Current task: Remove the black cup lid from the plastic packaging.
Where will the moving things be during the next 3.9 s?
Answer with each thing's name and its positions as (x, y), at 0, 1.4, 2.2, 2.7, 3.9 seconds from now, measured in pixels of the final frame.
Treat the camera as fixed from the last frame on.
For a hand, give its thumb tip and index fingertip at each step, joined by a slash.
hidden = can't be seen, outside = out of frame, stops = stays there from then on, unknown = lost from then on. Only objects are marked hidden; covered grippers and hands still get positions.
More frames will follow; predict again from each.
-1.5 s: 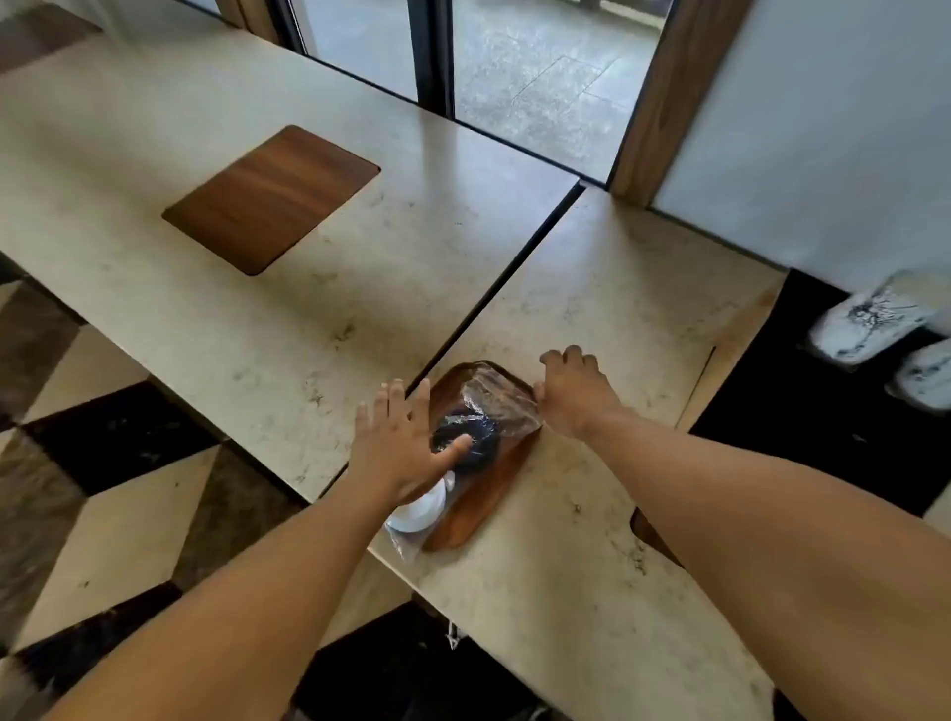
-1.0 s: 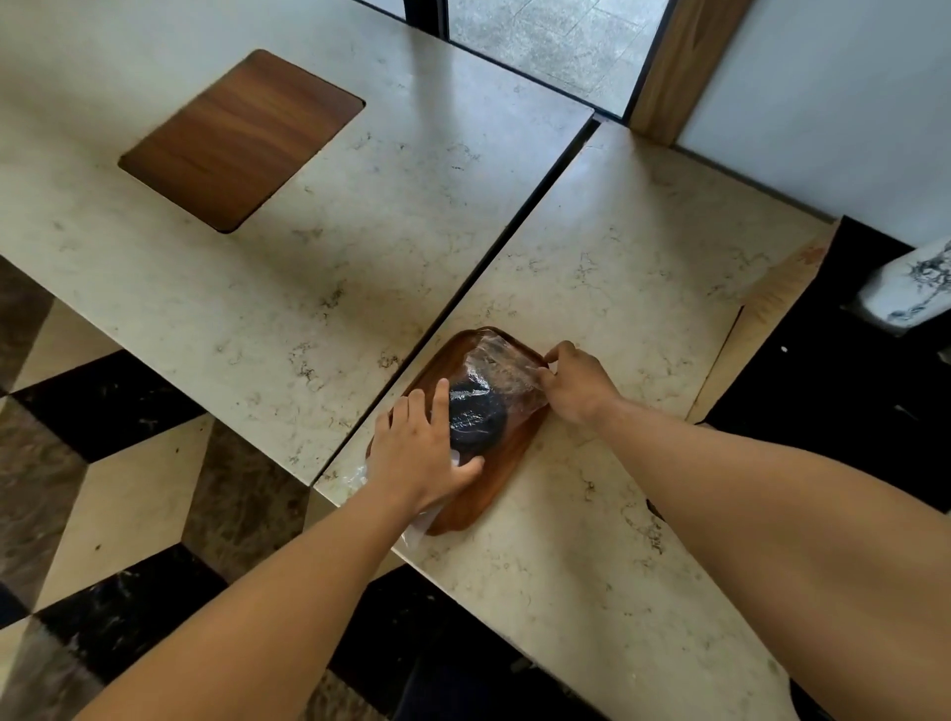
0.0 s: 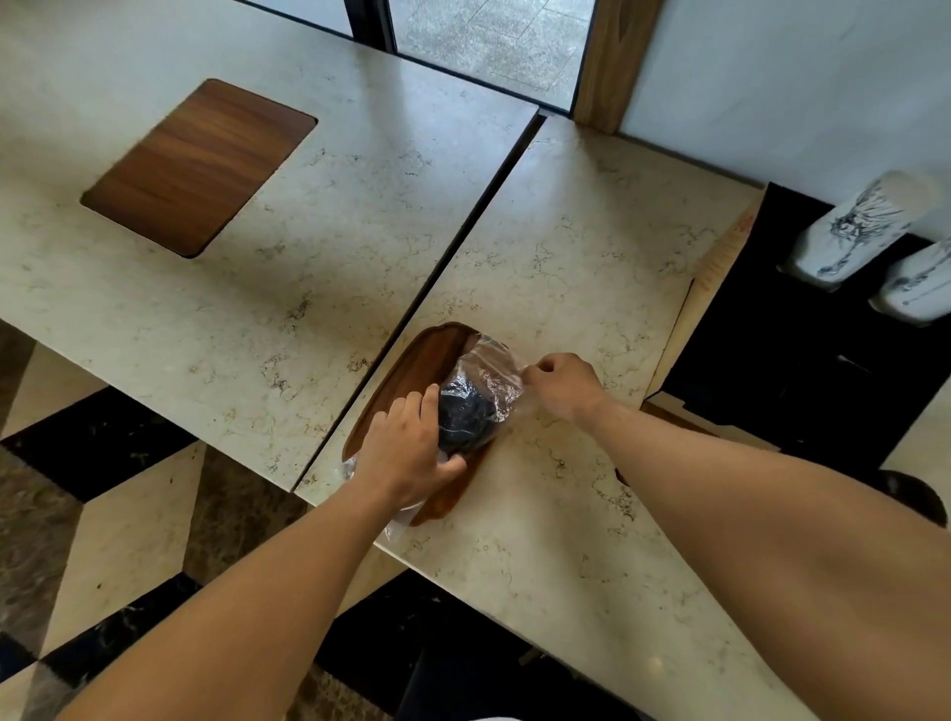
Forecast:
clear plastic bag: (459, 419) (633, 534) (643, 548) (667, 563) (618, 542)
black cup lid: (461, 418) (646, 538) (652, 553) (663, 562) (667, 566)
white cup lid: (404, 508) hidden (556, 481) (558, 507) (558, 507)
left hand: (467, 456)/(433, 387) (601, 561)/(641, 489) (642, 590)/(661, 490) (684, 601)/(678, 517) (673, 586)/(667, 518)
right hand: (527, 368)/(531, 385) (712, 582)/(724, 605) (720, 591)/(721, 606) (736, 576)/(739, 582) (694, 553)/(696, 562)

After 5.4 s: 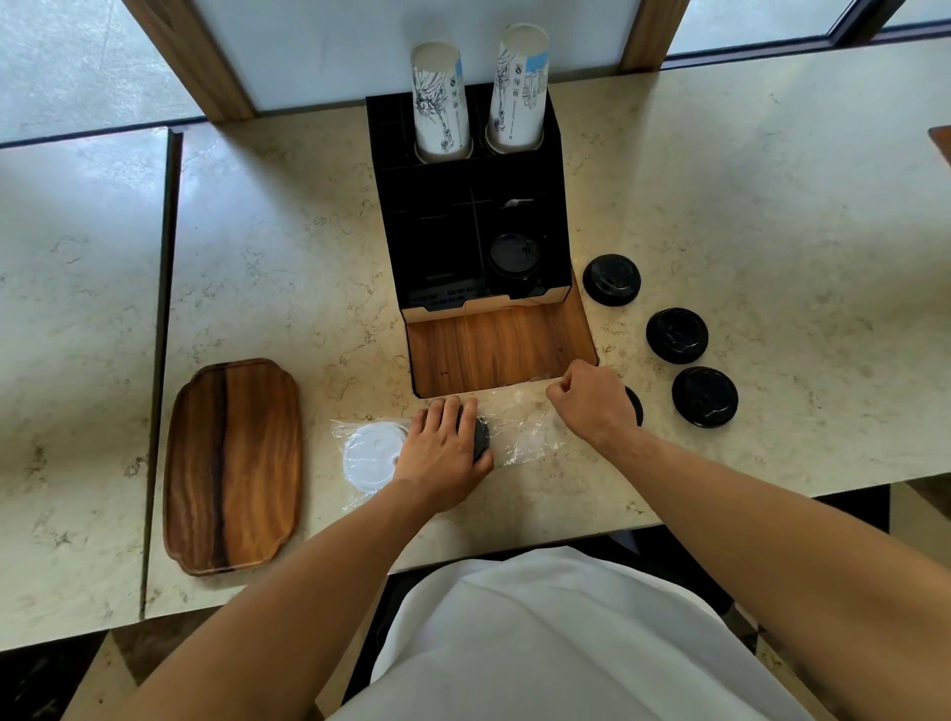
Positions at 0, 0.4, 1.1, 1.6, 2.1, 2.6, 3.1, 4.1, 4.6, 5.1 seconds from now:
clear plastic bag: (487, 439) (482, 441) (447, 441) (436, 440) (431, 439) (431, 441) (428, 442) (430, 443) (433, 439) (435, 413)
black cup lid: (480, 437) (480, 437) (457, 438) (450, 436) (444, 435) (447, 437) (444, 438) (464, 431) (466, 428) (525, 363)
white cup lid: (374, 455) (374, 455) (359, 456) (351, 456) (350, 457) (349, 458) (350, 458) (349, 460) (348, 459) (344, 447)
left hand: (491, 446)/(468, 402) (491, 446)/(466, 398) (473, 467)/(434, 397) (456, 474)/(417, 412) (456, 470)/(413, 413) (458, 469)/(412, 420) (455, 471)/(411, 422) (452, 469)/(415, 421) (446, 462)/(416, 425) (436, 440)/(406, 411)
right hand: (554, 382)/(563, 398) (544, 405)/(534, 406) (530, 426)/(526, 411) (497, 429)/(495, 427) (473, 429)/(478, 422) (469, 429)/(475, 418) (456, 435)/(469, 435) (478, 423)/(479, 421) (485, 435)/(491, 418) (545, 362)/(546, 359)

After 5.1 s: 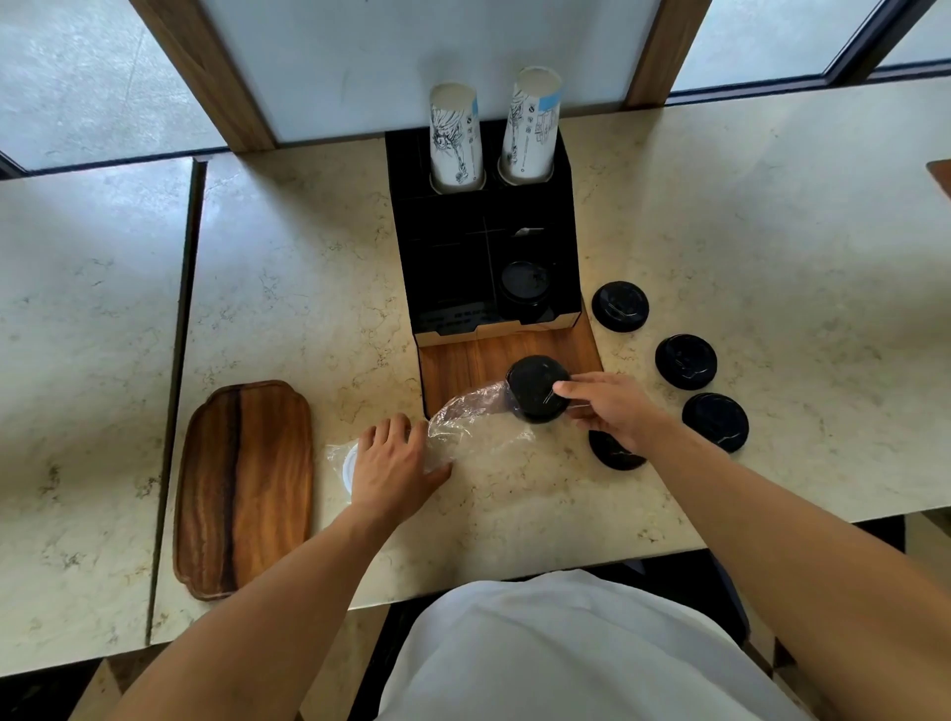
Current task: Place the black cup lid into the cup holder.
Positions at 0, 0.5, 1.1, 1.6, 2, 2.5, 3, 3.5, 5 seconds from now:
clear plastic bag: (446, 437) (445, 419) (443, 408) stops
black cup lid: (536, 388) (544, 331) (534, 270) (524, 264) stops
white cup lid: (355, 470) (352, 459) (351, 448) stops
left hand: (447, 464)/(417, 434) (444, 453)/(414, 422) (446, 441)/(415, 413) stops
right hand: (556, 387)/(557, 384) (571, 324)/(564, 330) (559, 255)/(554, 270) (553, 248)/(544, 276) (546, 251)/(543, 272) (553, 253)/(550, 268) (524, 249)/(559, 255) (528, 267)/(558, 269) (510, 393)/(502, 392)

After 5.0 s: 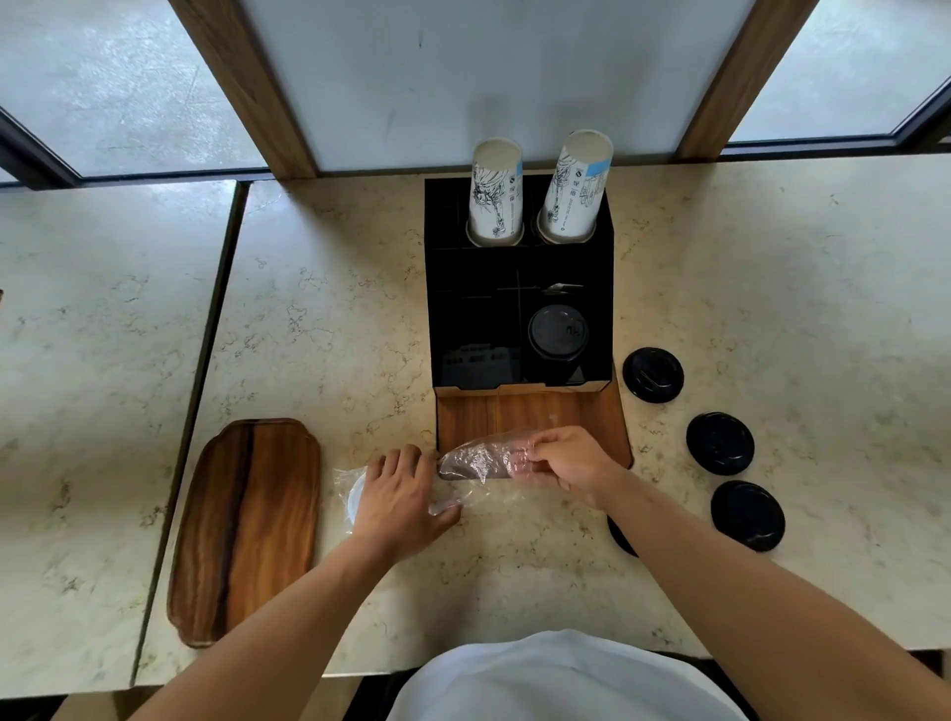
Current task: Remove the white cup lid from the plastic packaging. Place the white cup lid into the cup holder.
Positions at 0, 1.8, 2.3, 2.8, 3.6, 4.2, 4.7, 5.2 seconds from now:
clear plastic bag: (453, 470) hidden hidden (482, 494) (431, 501) (425, 499) (366, 498) (346, 498)
white cup lid: (358, 500) hidden hidden (457, 507) (477, 498) (515, 451) (488, 458) (481, 459)

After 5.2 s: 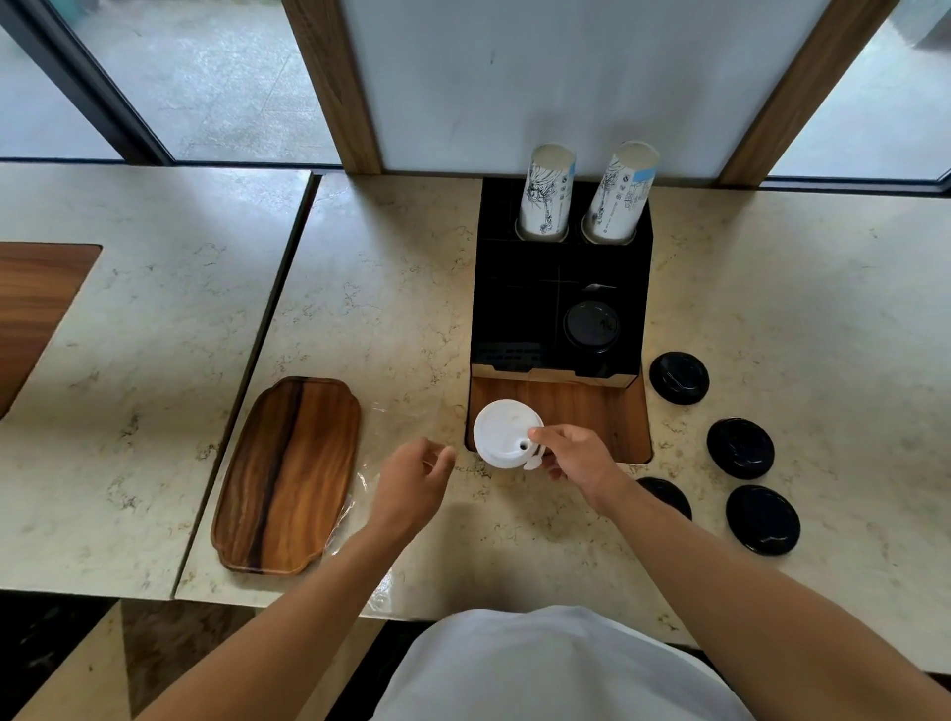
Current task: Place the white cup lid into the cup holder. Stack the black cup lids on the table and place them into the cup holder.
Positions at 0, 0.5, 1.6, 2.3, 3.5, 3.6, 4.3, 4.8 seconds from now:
white cup lid: (508, 433) (518, 378) (513, 315) (509, 326) stops
left hand: (450, 445)/(449, 454) (487, 375)/(488, 374) (503, 323)/(500, 320) (497, 309)/(503, 334) (510, 341)/(504, 346) (519, 361)/(514, 365) (590, 474)/(594, 481) (636, 477)/(638, 485)
right hand: (531, 429)/(531, 441) (542, 376)/(554, 380) (530, 322)/(543, 320) (509, 340)/(521, 334) (563, 380)/(562, 365) (584, 400)/(580, 388) (632, 514)/(674, 504) (635, 525)/(681, 458)

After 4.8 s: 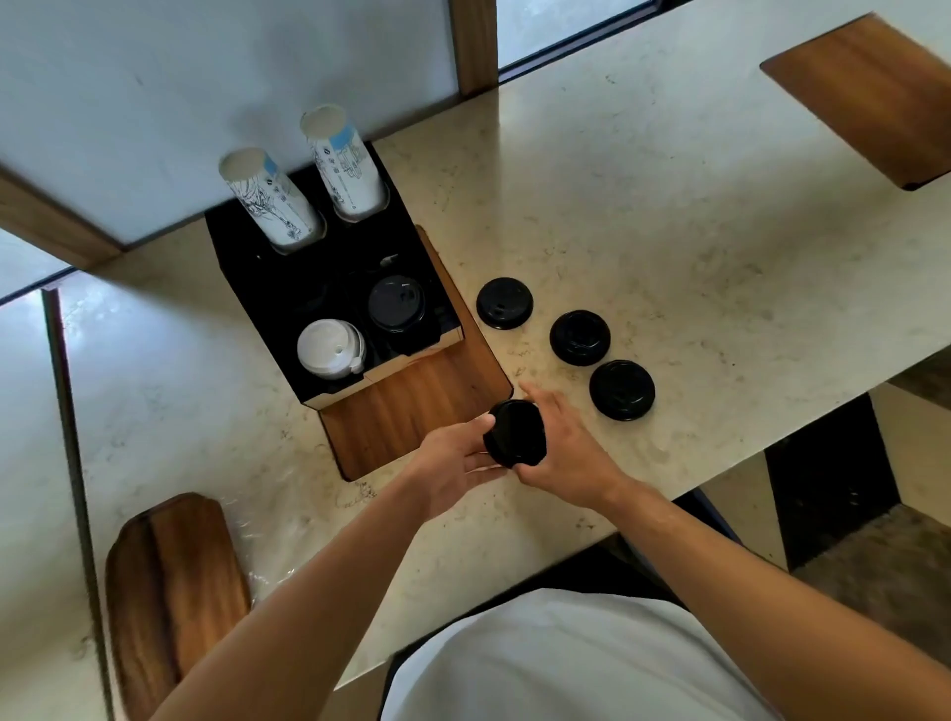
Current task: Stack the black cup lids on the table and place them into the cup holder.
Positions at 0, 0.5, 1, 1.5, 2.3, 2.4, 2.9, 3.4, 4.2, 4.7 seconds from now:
black cup lid: (514, 433) (513, 450) (520, 449) (499, 448) (499, 447) (504, 441) (512, 413) (486, 405) (463, 409) (455, 422)
black cup lid: (621, 389) (621, 389) (617, 386) (543, 432) (502, 446) (505, 442) (509, 420) (483, 414) (466, 415) (459, 427)
black cup lid: (580, 336) (580, 336) (580, 336) (580, 336) (580, 336) (580, 336) (580, 336) (572, 335) (472, 405) (461, 421)
left hand: (492, 424)/(501, 428) (500, 456)/(501, 451) (505, 447)/(503, 444) (486, 441)/(492, 439) (498, 451)/(501, 443) (500, 448)/(502, 440) (503, 431)/(499, 427) (477, 421)/(477, 415) (443, 418)/(457, 409) (456, 424)/(454, 423)
right hand: (510, 468)/(521, 385) (519, 482)/(524, 412) (598, 409)/(634, 366) (535, 469)/(547, 387) (493, 476)/(501, 396) (496, 472)/(504, 394) (505, 428)/(517, 375) (566, 357)/(576, 322) (475, 429)/(464, 360) (457, 448)/(450, 373)

